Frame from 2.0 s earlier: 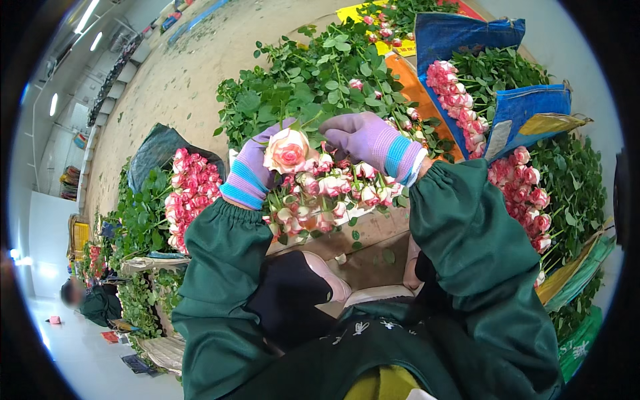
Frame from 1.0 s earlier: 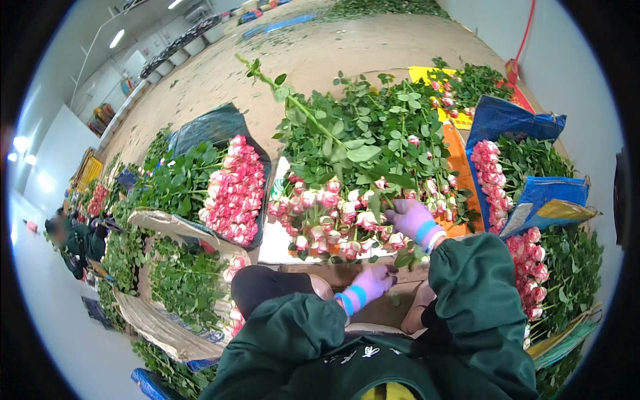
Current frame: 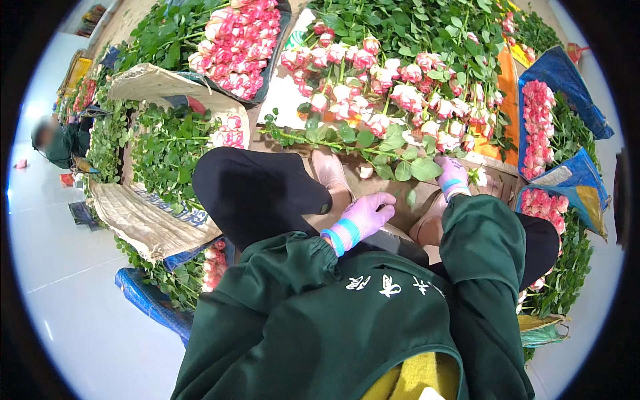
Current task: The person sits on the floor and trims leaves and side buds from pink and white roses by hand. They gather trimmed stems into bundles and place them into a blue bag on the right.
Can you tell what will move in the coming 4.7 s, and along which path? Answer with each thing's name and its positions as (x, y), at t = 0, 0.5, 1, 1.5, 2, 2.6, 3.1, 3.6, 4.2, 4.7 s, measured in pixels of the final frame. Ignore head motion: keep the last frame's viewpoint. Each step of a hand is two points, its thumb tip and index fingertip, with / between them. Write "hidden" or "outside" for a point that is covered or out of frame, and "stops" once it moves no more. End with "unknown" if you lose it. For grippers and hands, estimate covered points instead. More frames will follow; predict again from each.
pink and white rose: (385, 158) (383, 163) (383, 167) (393, 156) (491, 132) (548, 163) (545, 364) (488, 350) hidden hidden
left hand: (390, 210)/(391, 204) (387, 210)/(387, 199) (375, 208)/(376, 201) (375, 195)/(376, 191) (478, 169)/(477, 183) (528, 211)/(517, 211) (519, 125)/(517, 115) (295, 6)/(319, 9) (430, 92)/(426, 97) (415, 106)/(410, 103)
right hand: (435, 169)/(435, 164) (427, 173)/(426, 174) (416, 175)/(414, 174) (425, 163)/(423, 158) (494, 112)/(478, 100) (519, 183)/(507, 166) (550, 365)/(558, 360) (485, 365)/(486, 369) (587, 131)/(586, 117) (540, 109)/(537, 97)

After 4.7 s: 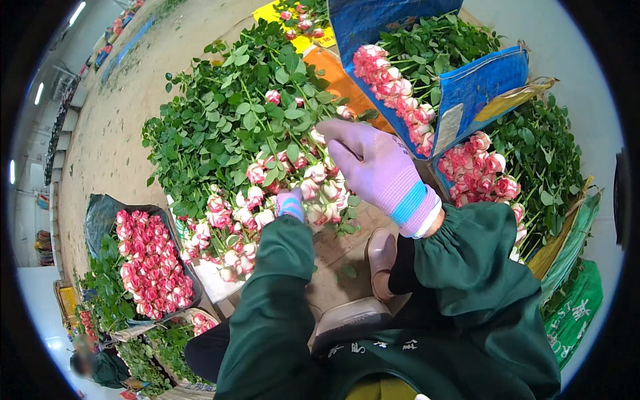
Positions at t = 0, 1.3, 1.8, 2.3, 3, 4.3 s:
pink and white rose: hidden (233, 181) (258, 221) (305, 264) (307, 267) (306, 270)
left hand: (297, 189)/(293, 189) (312, 247)/(319, 240) (326, 318)/(334, 309) (322, 314)/(327, 307) (306, 329)/(296, 322) (318, 339)/(314, 329)
right hand: (334, 145)/(326, 127) (258, 221)/(266, 207) (326, 220)/(326, 212) (338, 246)/(332, 243) (339, 249)/(337, 246) (338, 258)/(340, 257)

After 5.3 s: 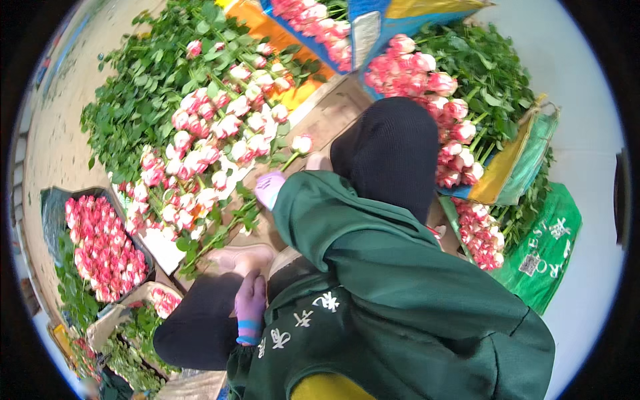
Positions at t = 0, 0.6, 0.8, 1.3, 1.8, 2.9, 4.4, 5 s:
pink and white rose: (245, 205) (482, 55) (514, 111) hidden hidden hidden hidden hidden
pink and white rose: hidden hidden hidden hidden hidden hidden (154, 150) (134, 252)
pink and white rose: hidden hidden hidden hidden hidden hidden (166, 140) (166, 93)
left hand: (260, 280)/(259, 272) (255, 272)/(254, 261) (261, 272)/(259, 260) (241, 256)/(237, 245) (223, 122)/(225, 120) (232, 88)/(234, 91) (235, 197)/(244, 183) (166, 278)/(169, 264)
right hand: (266, 194)/(265, 192) (516, 26)/(507, 11) (524, 96)/(524, 92) (508, 50)/(511, 34) (225, 114)/(211, 91) (238, 123)/(221, 100) (166, 170)/(181, 160) (211, 120)/(214, 110)

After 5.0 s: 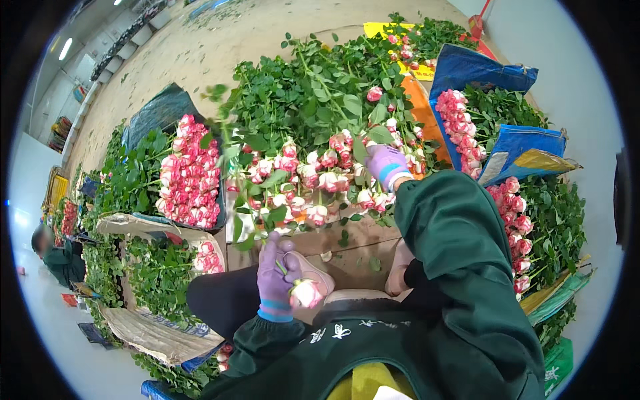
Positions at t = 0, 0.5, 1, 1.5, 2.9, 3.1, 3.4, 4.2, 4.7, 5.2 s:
pink and white rose: (255, 205) (162, 215) (163, 210) (170, 215) (314, 191) (322, 196) (344, 194) (370, 183) (560, 177) (548, 208)
pink and white rose: (345, 115) (324, 218) (325, 244) (324, 249) (334, 178) (336, 192) (356, 191) (384, 188) (565, 192) (550, 224)
left hand: (268, 244)/(279, 236) (167, 218)/(174, 192) (171, 203)/(180, 186) (182, 212)/(170, 189) (334, 197)/(354, 196) (360, 235)/(365, 227) (370, 261)/(376, 257) (374, 259)/(378, 245) (323, 196)/(331, 192) (338, 210)/(341, 211)
right hand: (366, 161)/(370, 155) (368, 224)/(368, 220) (356, 243)/(356, 243) (350, 252)/(349, 252) (324, 144)/(331, 151) (338, 176)/(328, 174) (346, 208)/(346, 195) (372, 193)/(375, 185) (584, 161)/(586, 161) (547, 198)/(544, 203)

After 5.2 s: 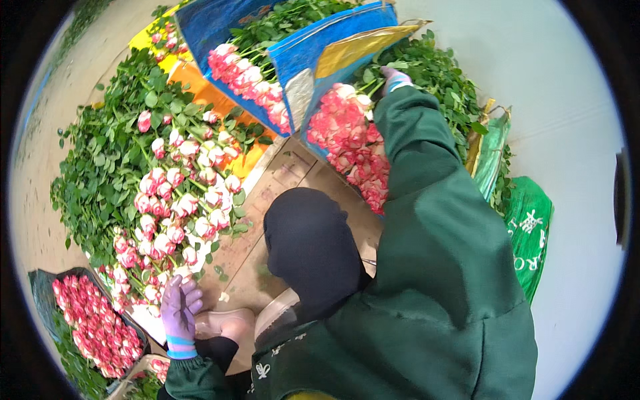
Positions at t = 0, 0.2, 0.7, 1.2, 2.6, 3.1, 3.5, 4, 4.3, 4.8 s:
pink and white rose: hidden hidden hidden (165, 136) (118, 282) (172, 278) (202, 289) (199, 308) (200, 314) (199, 316)
left hand: (174, 283)/(179, 277) (157, 297)/(163, 289) (157, 258)/(163, 249) (179, 261)/(186, 256) (224, 297)/(223, 292) (247, 299)/(242, 288) (249, 303)/(245, 294) (247, 305)/(244, 298) (244, 311)/(241, 304) (241, 316)/(244, 314)
right hand: (377, 70)/(377, 76) (371, 61)/(374, 64) (173, 131)/(171, 123) (177, 156)/(179, 138) (171, 310)/(158, 289) (212, 256)/(207, 253) (228, 254)/(224, 249) (217, 281)/(212, 278) (215, 291)/(215, 290) (214, 294)/(212, 293)

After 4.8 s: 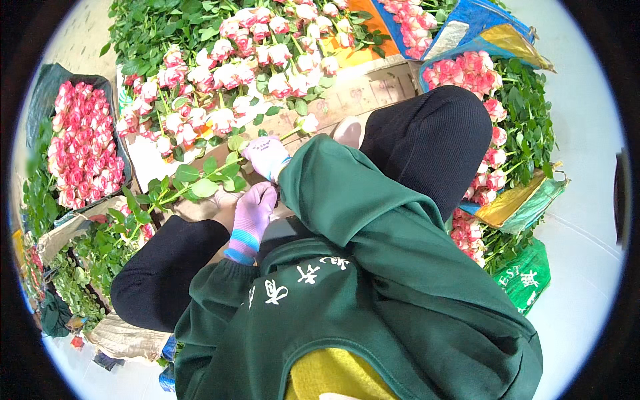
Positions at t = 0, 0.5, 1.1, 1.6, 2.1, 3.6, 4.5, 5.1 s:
pink and white rose: (215, 172) (213, 20) outside outside (465, 7) (465, 7) (465, 7) hidden
pink and white rose: hidden hidden hidden hidden hidden (220, 20) outside hidden
bunch of pink and white roses: hidden hidden hidden hidden hidden (236, 90) (244, 49) (250, 50)
left hand: (272, 191)/(274, 192) (277, 186)/(278, 179) (285, 176)/(288, 170) (286, 171)/(289, 166) (276, 163)/(282, 162) (240, 92)/(255, 82) (246, 52)/(250, 60) (223, 95)/(209, 98)
right hand: (252, 157)/(249, 156) (246, 43)/(246, 31) outside outside outside (228, 41)/(222, 36) outside unknown

